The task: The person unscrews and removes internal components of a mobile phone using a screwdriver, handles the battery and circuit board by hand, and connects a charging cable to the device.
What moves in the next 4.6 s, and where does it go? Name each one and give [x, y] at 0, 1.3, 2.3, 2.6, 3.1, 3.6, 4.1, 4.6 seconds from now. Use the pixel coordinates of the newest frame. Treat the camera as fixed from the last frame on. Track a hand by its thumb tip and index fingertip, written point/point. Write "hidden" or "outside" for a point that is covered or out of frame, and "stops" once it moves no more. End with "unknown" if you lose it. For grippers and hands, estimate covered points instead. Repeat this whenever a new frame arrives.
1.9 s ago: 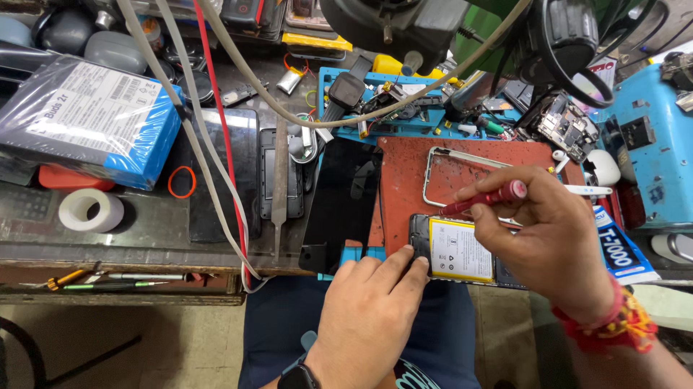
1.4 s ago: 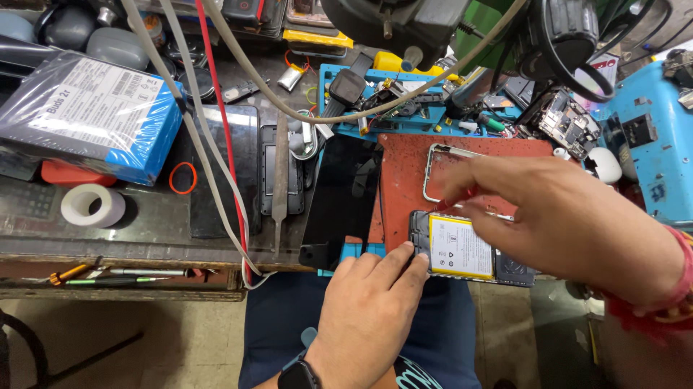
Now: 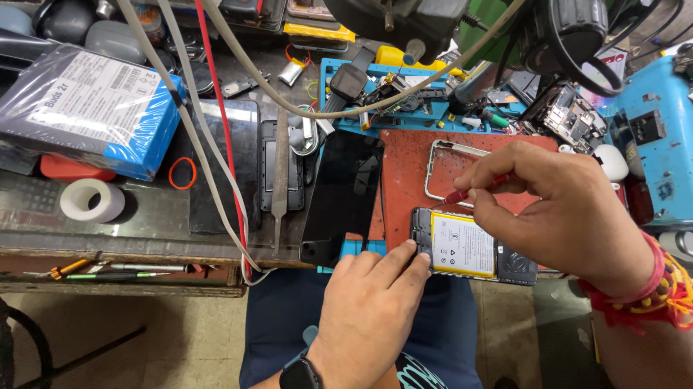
red precision screwdriver: [476, 189] [479, 193] [546, 240] [587, 258] [606, 242] [565, 217] hidden hidden
black plastic phone speaker cover: [421, 231] [421, 231] [404, 214] stops
left hand: [418, 283]/[424, 255] [422, 278]/[421, 252] [401, 270]/[417, 239] [410, 273]/[421, 243] [429, 276]/[436, 244] [480, 331]/[476, 302] [483, 342]/[483, 317] [479, 340]/[478, 318]
right hand: [476, 197]/[475, 180] [470, 207]/[458, 164] [568, 246]/[551, 243] [613, 267]/[601, 266] [602, 247]/[599, 234] [552, 222]/[556, 206] outside unknown

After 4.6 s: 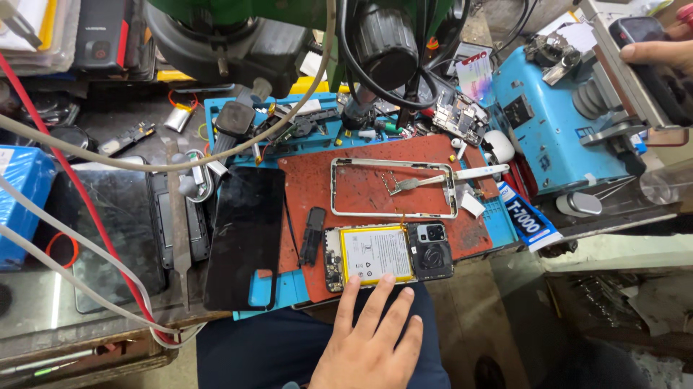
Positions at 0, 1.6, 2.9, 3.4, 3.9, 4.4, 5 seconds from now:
red precision screwdriver: hidden hidden [449, 212] [437, 207] [439, 207] [451, 209] [459, 251]
left hand: [413, 344]/[411, 321] [402, 342]/[401, 319] [405, 337]/[405, 306] [402, 333]/[405, 298] [402, 325]/[406, 292] [405, 323]/[409, 289] [399, 316]/[406, 287]

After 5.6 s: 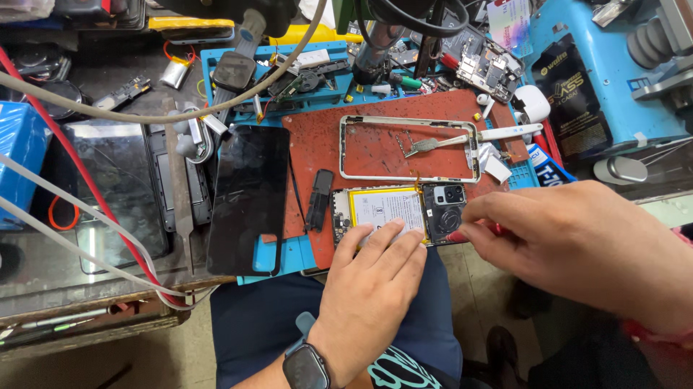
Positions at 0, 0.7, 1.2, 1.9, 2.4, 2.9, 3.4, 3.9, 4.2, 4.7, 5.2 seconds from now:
red precision screwdriver: [482, 231] [471, 235] [470, 230] [477, 226] [502, 200] [519, 168] [517, 166] [522, 163] [519, 161] stops
left hand: [409, 276]/[419, 246] [410, 274]/[420, 244] [409, 272]/[421, 241] [407, 268]/[423, 237] [434, 248]/[435, 221] [448, 253]/[443, 203] [446, 253]/[445, 200] [444, 250]/[446, 200] [444, 248]/[445, 200] [441, 241]/[444, 200] [438, 238]/[444, 200]
right hand: [473, 245]/[481, 226] [485, 263]/[473, 239] [480, 249]/[474, 226] [480, 249]/[464, 218] [496, 219]/[495, 193] [505, 184]/[518, 165] [503, 182]/[511, 163] [500, 177]/[510, 160] [509, 176]/[509, 158] [495, 176]/[504, 161] [495, 174]/[508, 161]

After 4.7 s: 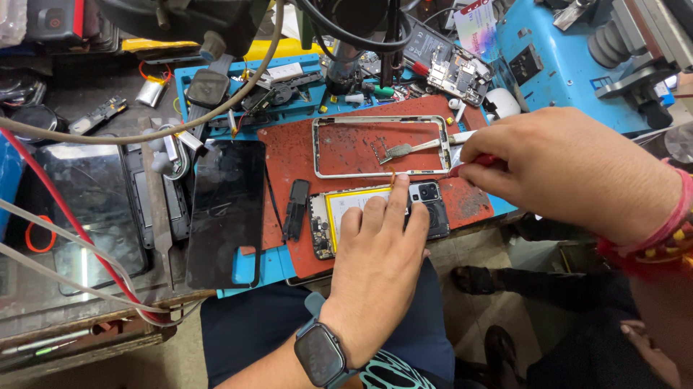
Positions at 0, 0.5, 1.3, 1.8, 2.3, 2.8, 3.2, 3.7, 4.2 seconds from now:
red precision screwdriver: [482, 162] [482, 163] [473, 168] [479, 159] [474, 161] [485, 183] [472, 176] [466, 179] [487, 213]
left hand: [417, 246]/[417, 205] [414, 243]/[417, 205] [412, 243]/[416, 205] [415, 245]/[416, 204] [412, 244]/[415, 201] [419, 262]/[412, 216] [414, 264]/[408, 217] [411, 257]/[408, 222] [411, 252]/[410, 222]
right hand: [463, 179]/[472, 163] [464, 176]/[476, 163] [470, 182]/[463, 168] [473, 175]/[463, 142] [481, 174]/[470, 151] [488, 197]/[485, 176] [470, 195]/[472, 171] [457, 195]/[460, 174] [477, 230]/[477, 205]

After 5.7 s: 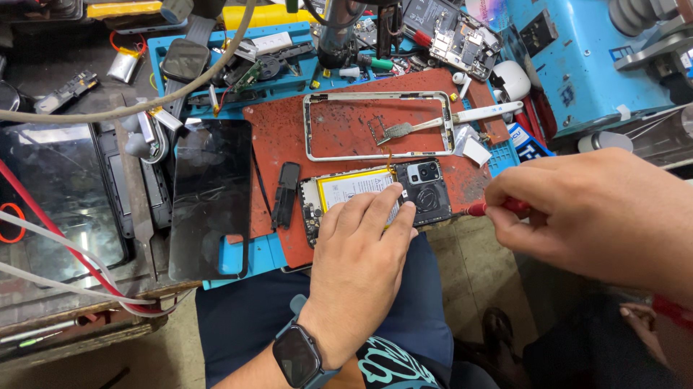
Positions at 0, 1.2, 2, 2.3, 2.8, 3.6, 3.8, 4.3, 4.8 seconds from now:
red precision screwdriver: [504, 206] [492, 207] [501, 199] [499, 201] [494, 200] [496, 200] [506, 196] [487, 204] [482, 209]
left hand: [412, 238]/[409, 205] [409, 237]/[407, 206] [407, 269]/[411, 216] [367, 289]/[351, 236] [317, 276]/[310, 220] [325, 272]/[309, 217] [337, 272]/[322, 221] [396, 259]/[398, 212] [387, 247]/[399, 208]
right hand: [491, 225]/[494, 205] [496, 218]/[500, 206] [489, 221]/[481, 178] [481, 214]/[475, 180] [472, 211]/[469, 178] [494, 219]/[484, 185] [490, 217]/[491, 190] [483, 220]/[483, 201] [473, 227]/[476, 206]

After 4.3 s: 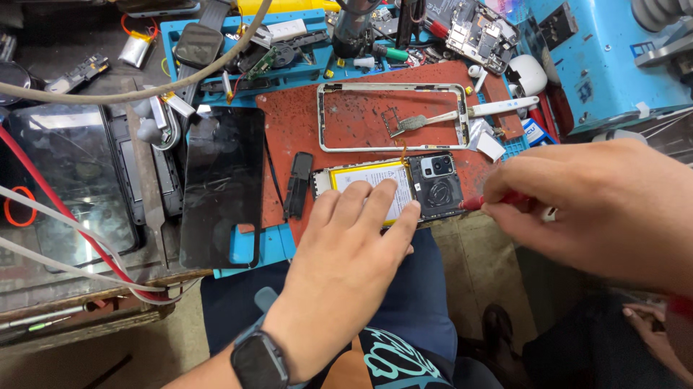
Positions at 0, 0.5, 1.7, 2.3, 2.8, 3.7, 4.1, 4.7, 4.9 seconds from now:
red precision screwdriver: [500, 200] [495, 205] [490, 203] [486, 204] [499, 196] [490, 209] [478, 201] [467, 211] [473, 214]
left hand: [406, 252]/[410, 205] [397, 240]/[410, 201] [389, 240]/[411, 200] [401, 243]/[411, 200] [412, 254]/[413, 205] [403, 250]/[407, 207] [398, 249]/[405, 206] stops
right hand: [496, 216]/[496, 197] [485, 222]/[489, 202] [490, 221]/[471, 188] [482, 222]/[468, 190] [483, 216]/[481, 185] [438, 226]/[482, 216] [430, 221]/[459, 175] [425, 222]/[454, 173] [426, 221]/[460, 179]

